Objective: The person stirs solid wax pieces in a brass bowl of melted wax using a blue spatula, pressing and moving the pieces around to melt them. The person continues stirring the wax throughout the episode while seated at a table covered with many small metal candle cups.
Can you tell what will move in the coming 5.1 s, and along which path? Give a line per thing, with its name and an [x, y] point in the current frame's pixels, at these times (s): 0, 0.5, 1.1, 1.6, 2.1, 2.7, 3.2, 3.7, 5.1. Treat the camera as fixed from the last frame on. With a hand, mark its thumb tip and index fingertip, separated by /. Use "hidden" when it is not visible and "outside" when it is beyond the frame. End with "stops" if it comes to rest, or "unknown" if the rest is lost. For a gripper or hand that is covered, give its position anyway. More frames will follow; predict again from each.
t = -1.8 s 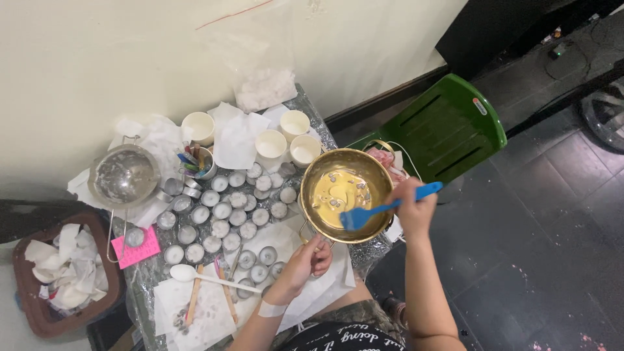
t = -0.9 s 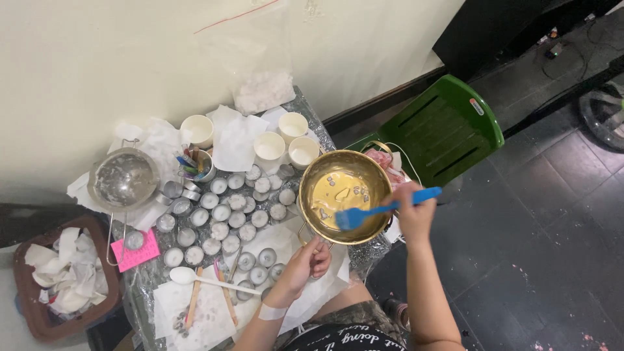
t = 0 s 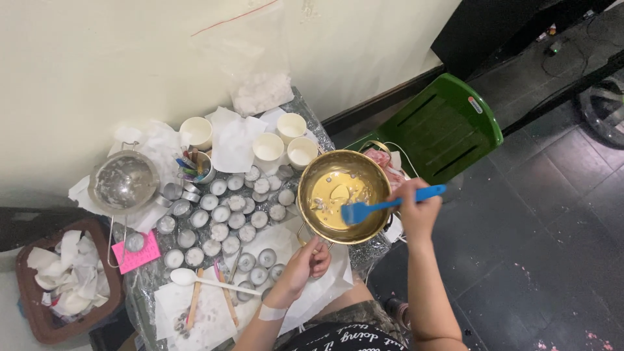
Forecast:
blue spatula: [390, 204] [391, 190] [387, 187] [355, 184] [376, 221] [372, 224] [380, 204] [384, 219] [399, 220]
left hand: [315, 235]/[314, 259] [314, 235]/[309, 261] [309, 231]/[308, 259] [294, 225]/[305, 258] [293, 226]/[303, 259] [288, 226]/[303, 259] [289, 224]/[303, 258] [289, 225]/[303, 259] [301, 232]/[312, 261]
right hand: [407, 181]/[397, 191] [398, 183]/[401, 187] [388, 190]/[397, 180] [352, 191]/[356, 185] [375, 230]/[380, 226] [377, 226]/[378, 226] [388, 203]/[386, 202] [396, 209]/[391, 215] [416, 201]/[406, 214]

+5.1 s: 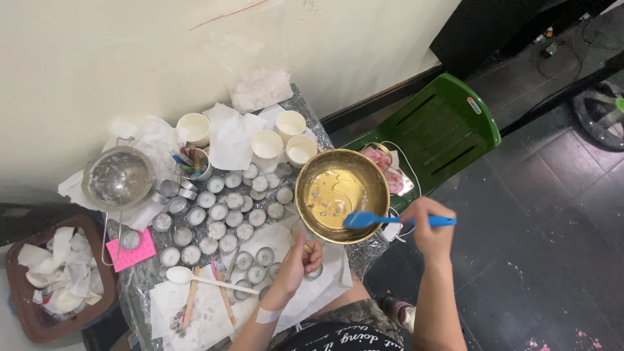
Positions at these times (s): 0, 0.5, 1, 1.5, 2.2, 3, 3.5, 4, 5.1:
blue spatula: [398, 220] [377, 206] [394, 221] [408, 225] [422, 218] [418, 212] [393, 219] [371, 230] [401, 235]
left hand: [299, 232]/[310, 261] [301, 231]/[307, 244] [297, 233]/[304, 243] [268, 238]/[281, 239] [238, 321]/[251, 317] [248, 322]/[259, 320] [250, 320]/[261, 317] [287, 227]/[273, 213] [299, 222]/[285, 205]
right hand: [415, 202]/[405, 215] [386, 209]/[384, 207] [412, 207]/[401, 217] [417, 231]/[424, 232] [460, 224]/[441, 222] [444, 228]/[436, 217] [410, 223]/[408, 221] [378, 238]/[378, 233] [424, 219]/[411, 223]

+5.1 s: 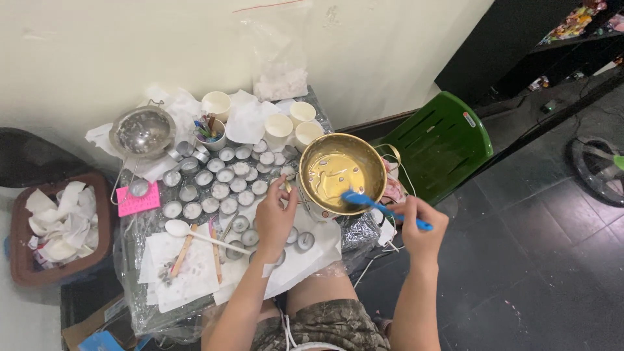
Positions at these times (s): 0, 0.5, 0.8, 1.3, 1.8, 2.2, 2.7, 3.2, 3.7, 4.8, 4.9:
blue spatula: [386, 211] [382, 208] [358, 197] [365, 207] [380, 216] [386, 211] [380, 193] [369, 190] [358, 184] [352, 186] [367, 193]
left hand: [295, 192]/[284, 176] [302, 197]/[288, 180] [303, 198]/[290, 181] [305, 203]/[291, 187] [310, 214]/[298, 192] [312, 217]/[299, 194] [314, 218]/[301, 197] stops
right hand: [408, 196]/[397, 200] [407, 199]/[395, 208] [367, 199]/[367, 200] [388, 201]/[378, 205] [404, 206]/[393, 215] [407, 207]/[397, 218] [393, 193]/[385, 196] [379, 189]/[371, 194] [371, 170]/[361, 183] [366, 179]/[358, 187] [384, 182]/[371, 195]

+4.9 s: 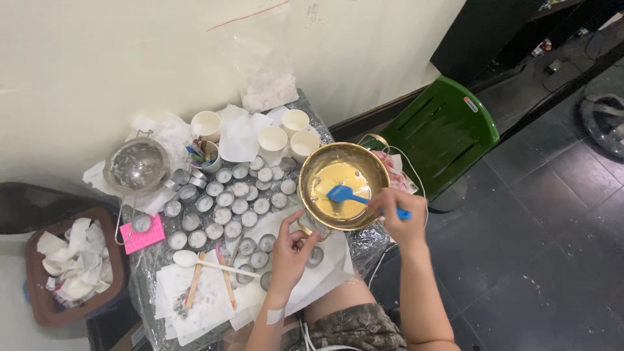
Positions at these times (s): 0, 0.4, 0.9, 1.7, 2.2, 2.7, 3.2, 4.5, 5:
blue spatula: [369, 202] [394, 204] [387, 220] [383, 187] [355, 180] [392, 177] [356, 162] [385, 169] [358, 209]
left hand: [317, 234]/[303, 213] [318, 235]/[302, 213] [318, 236]/[302, 213] [311, 231]/[301, 210] [314, 229]/[302, 209] [309, 226]/[298, 203] [303, 222]/[298, 200] [287, 202]/[299, 206] [288, 204]/[300, 206]
right hand: [385, 189]/[373, 203] [414, 173]/[398, 197] [415, 199]/[400, 219] [400, 178]/[390, 185] [365, 183]/[363, 179] [397, 184]/[401, 177] [363, 168]/[365, 159] [383, 152]/[388, 157] [363, 195]/[371, 204]

